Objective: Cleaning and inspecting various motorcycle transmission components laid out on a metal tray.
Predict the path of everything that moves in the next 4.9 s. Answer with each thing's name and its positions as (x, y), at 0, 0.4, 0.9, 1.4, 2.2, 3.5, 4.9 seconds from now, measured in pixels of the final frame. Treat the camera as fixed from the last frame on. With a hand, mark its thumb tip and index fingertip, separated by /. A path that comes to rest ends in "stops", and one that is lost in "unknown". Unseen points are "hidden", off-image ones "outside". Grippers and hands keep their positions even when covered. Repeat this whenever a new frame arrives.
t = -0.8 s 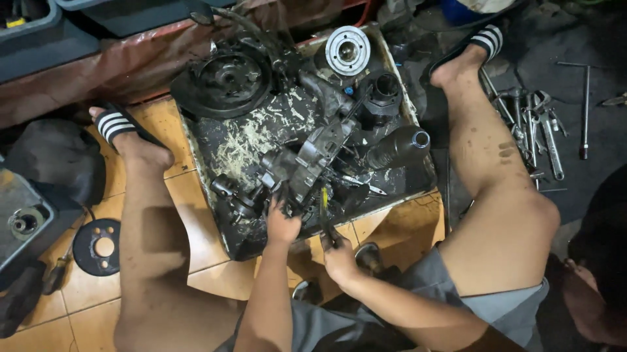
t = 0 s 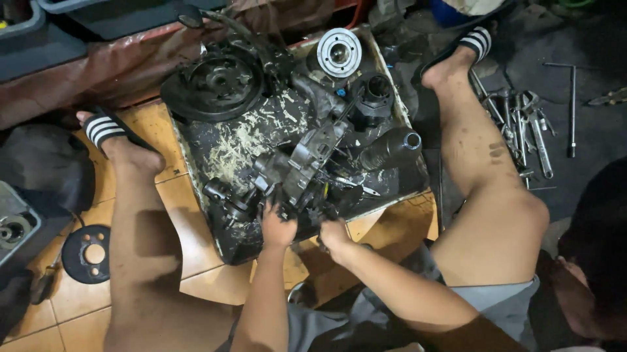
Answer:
right hand: (323, 219)/(322, 220) (324, 213)/(320, 216) (319, 230)/(315, 230) (323, 218)/(323, 221) (319, 229)/(318, 233) (333, 210)/(326, 216) (312, 235)/(310, 235)

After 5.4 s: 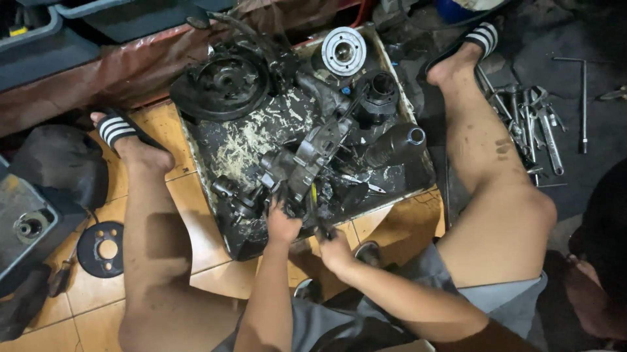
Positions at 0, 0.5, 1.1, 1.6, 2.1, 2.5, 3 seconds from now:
yellow and black cleaning brush: (317, 208) (328, 201) (332, 192) (331, 196) (331, 193) (334, 186) (322, 199)
right hand: (315, 232)/(315, 238) (331, 222)/(331, 226) (340, 199)/(329, 208) (329, 209)/(329, 222) (331, 215)/(330, 218) (324, 207)/(327, 209) (323, 223)/(319, 226)

